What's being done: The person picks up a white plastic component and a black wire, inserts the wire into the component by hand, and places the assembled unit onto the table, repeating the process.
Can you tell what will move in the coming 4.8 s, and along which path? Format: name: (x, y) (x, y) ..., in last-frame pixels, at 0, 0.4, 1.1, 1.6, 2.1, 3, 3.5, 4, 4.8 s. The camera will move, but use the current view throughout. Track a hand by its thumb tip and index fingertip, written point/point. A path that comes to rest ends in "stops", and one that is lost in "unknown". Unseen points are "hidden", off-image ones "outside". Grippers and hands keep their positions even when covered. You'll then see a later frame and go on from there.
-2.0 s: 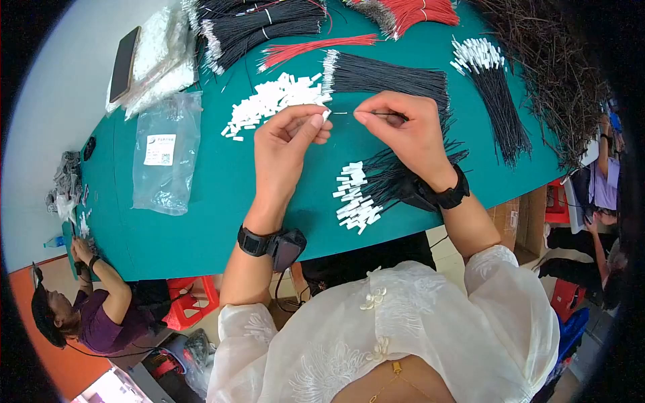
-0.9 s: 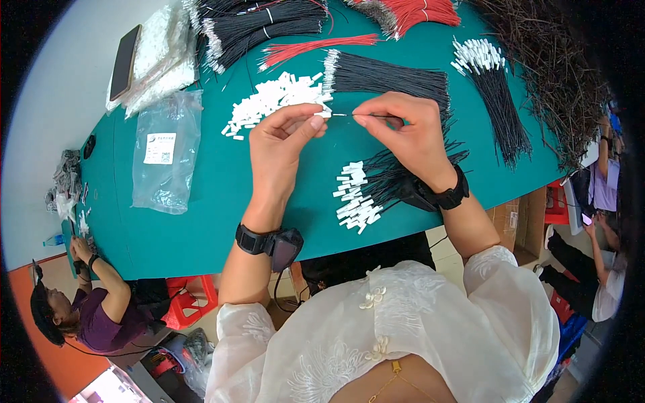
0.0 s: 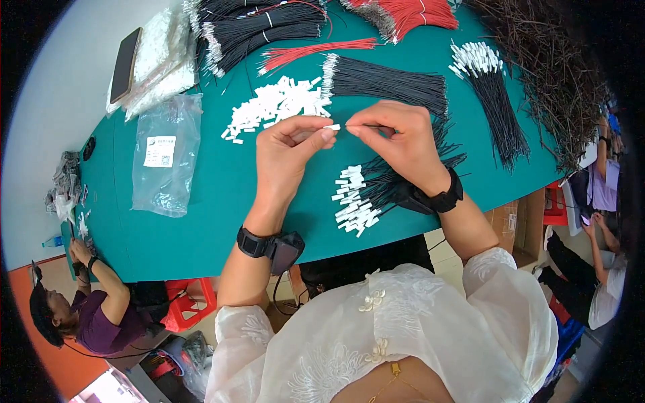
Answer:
white plastic connector: (333, 128) (334, 130) (354, 163) (353, 163) (353, 163) (353, 163) (353, 163) (353, 163) hidden
black wire: (381, 128) (384, 132) (393, 151) hidden hidden hidden hidden hidden hidden
small bunch of black wires: hidden hidden (395, 86) (389, 82) (367, 129) (377, 117) (377, 115) (375, 124) (375, 122)
pile of white plastic connectors: (277, 104) (277, 104) (277, 104) (277, 104) (277, 104) (289, 104) (290, 103) stops
left hand: (330, 131)/(329, 121) (331, 131)/(332, 123) (352, 157)/(353, 152) (332, 128)/(333, 119) (339, 132)/(340, 121) (271, 140)/(258, 114) (311, 139)/(312, 124) (326, 130)/(326, 120) (329, 130)/(327, 126)
right hand: (357, 129)/(355, 121) (357, 132)/(355, 126) (399, 89)/(400, 81) (396, 88)/(398, 79) (357, 136)/(355, 123) (363, 121)/(366, 113) (365, 118)/(365, 109) (355, 133)/(357, 129) (355, 129)/(356, 126)

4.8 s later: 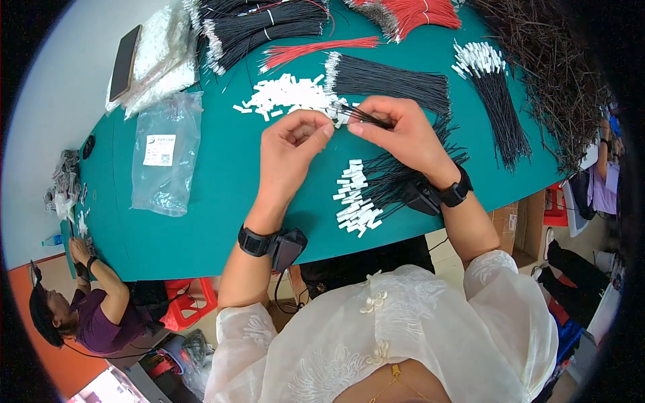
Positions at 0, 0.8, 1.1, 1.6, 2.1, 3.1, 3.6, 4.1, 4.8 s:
small bunch of black wires: (377, 121) (388, 114) (389, 115) (388, 115) (389, 116) (386, 116) (380, 123) stops
left hand: (331, 128)/(329, 125) (324, 122)/(329, 111) (324, 123)/(327, 112) (327, 123)/(330, 113) (328, 125)/(329, 116) (333, 128)/(333, 122) stops

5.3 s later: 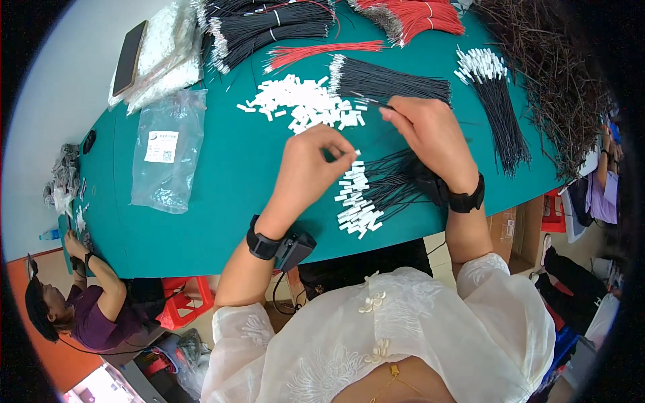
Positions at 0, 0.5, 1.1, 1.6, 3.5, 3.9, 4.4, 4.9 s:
small bunch of black wires: (390, 108) (385, 115) (394, 117) (396, 118) (397, 120) (391, 123) (386, 125) (386, 126)
left hand: (348, 154)/(346, 149) (340, 130)/(340, 121) (330, 127)/(328, 115) (329, 127)/(325, 114) (327, 125)/(327, 114) (333, 130)/(331, 116) (335, 132)/(333, 119) (336, 132)/(335, 121)
right hand: (388, 113)/(396, 111) (369, 116)/(374, 119) (367, 124)/(368, 121) (368, 125)/(371, 120) (371, 125)/(371, 114) (371, 127)/(371, 115) (366, 131)/(367, 120) (365, 132)/(366, 121)

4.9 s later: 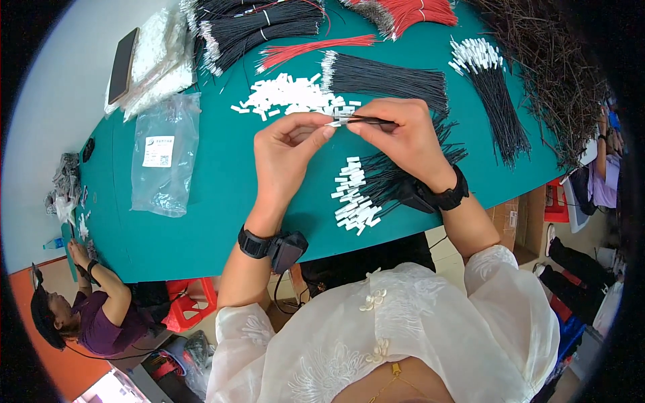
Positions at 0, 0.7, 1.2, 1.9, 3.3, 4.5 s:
small bunch of black wires: (379, 121) (377, 118) (375, 121) (375, 123) (392, 115) hidden
white plastic connector: (335, 124) (353, 160) (353, 160) (353, 160) hidden hidden
black wire: (346, 123) (378, 155) hidden hidden hidden hidden
left hand: (329, 129)/(326, 118) (313, 145)/(309, 138) (314, 137)/(313, 129) (315, 122)/(315, 115) (312, 117)/(311, 110) (320, 125)/(317, 111)
right hand: (358, 128)/(358, 117) (356, 120)/(369, 119) (354, 124)/(358, 125) (352, 133)/(354, 129) (361, 121)/(362, 118) unknown

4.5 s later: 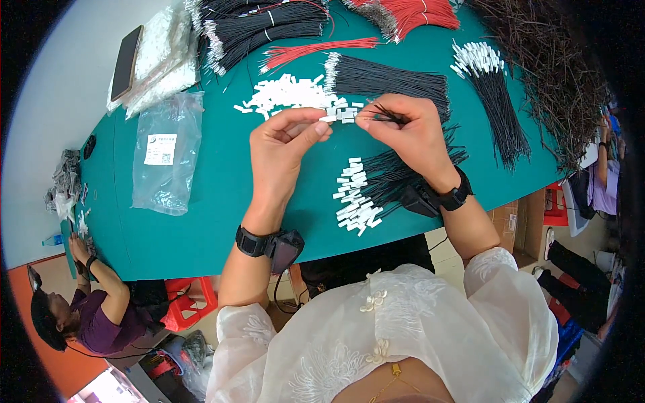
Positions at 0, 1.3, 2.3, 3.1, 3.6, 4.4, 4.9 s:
small bunch of black wires: hidden (393, 118) (392, 121) (388, 123) (400, 88) (373, 111) (378, 117)
white plastic connector: (328, 119) (335, 123) (338, 124) (337, 124) (333, 130) (354, 161) (354, 161)
black wire: hidden (351, 121) (352, 124) (349, 124) (382, 112) hidden hidden
left hand: (323, 126)/(320, 112) (328, 130)/(327, 118) (330, 129)/(330, 119) (332, 128)/(331, 117) (330, 136)/(329, 129) (341, 142)/(339, 135) (334, 129)/(335, 118)

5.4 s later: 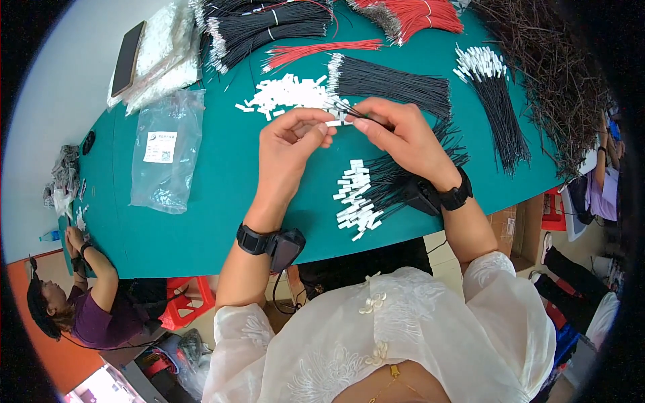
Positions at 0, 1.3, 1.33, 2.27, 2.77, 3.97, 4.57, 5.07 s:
small bunch of black wires: (375, 121) (386, 119) (387, 119) (402, 115) (401, 117) (395, 120) (395, 120) (392, 124)
right hand: (364, 121)/(359, 124) (361, 128)/(360, 124) (361, 128)/(360, 124) (369, 120)/(369, 114) (369, 124)/(368, 115) (365, 127)/(365, 119) stops

